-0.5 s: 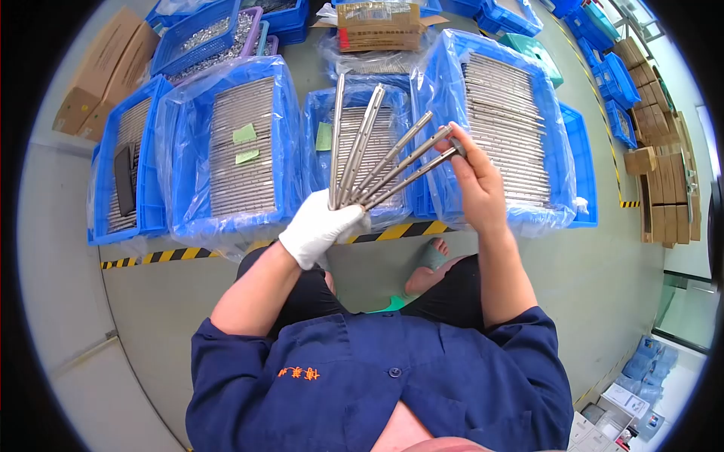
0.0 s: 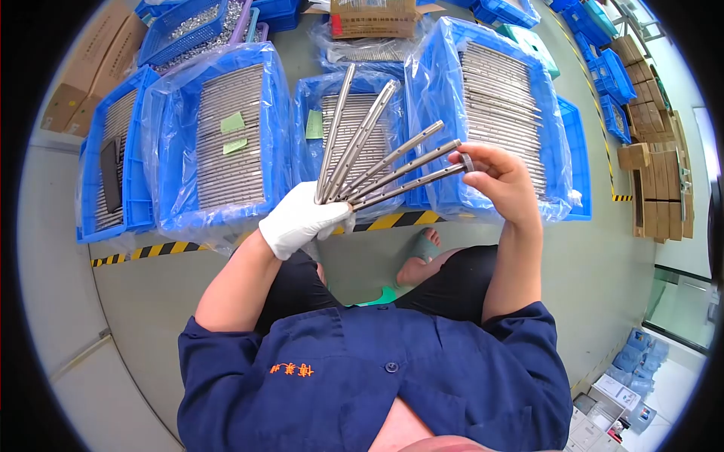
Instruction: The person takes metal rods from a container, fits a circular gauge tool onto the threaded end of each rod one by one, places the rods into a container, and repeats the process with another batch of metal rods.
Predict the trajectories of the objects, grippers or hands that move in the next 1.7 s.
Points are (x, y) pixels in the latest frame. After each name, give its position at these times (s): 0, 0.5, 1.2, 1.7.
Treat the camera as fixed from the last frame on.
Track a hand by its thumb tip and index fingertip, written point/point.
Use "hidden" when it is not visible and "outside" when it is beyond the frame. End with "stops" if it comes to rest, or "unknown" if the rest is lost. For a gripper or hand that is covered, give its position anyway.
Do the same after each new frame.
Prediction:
bunch of metal rods: (364, 158) (365, 161) (368, 170) (380, 186)
left hand: (348, 210)/(347, 219) (347, 209)/(345, 220) (348, 219)/(345, 227) (359, 228)/(354, 243)
right hand: (462, 176)/(458, 147) (462, 180)/(455, 149) (470, 173)/(463, 144) (477, 190)/(464, 160)

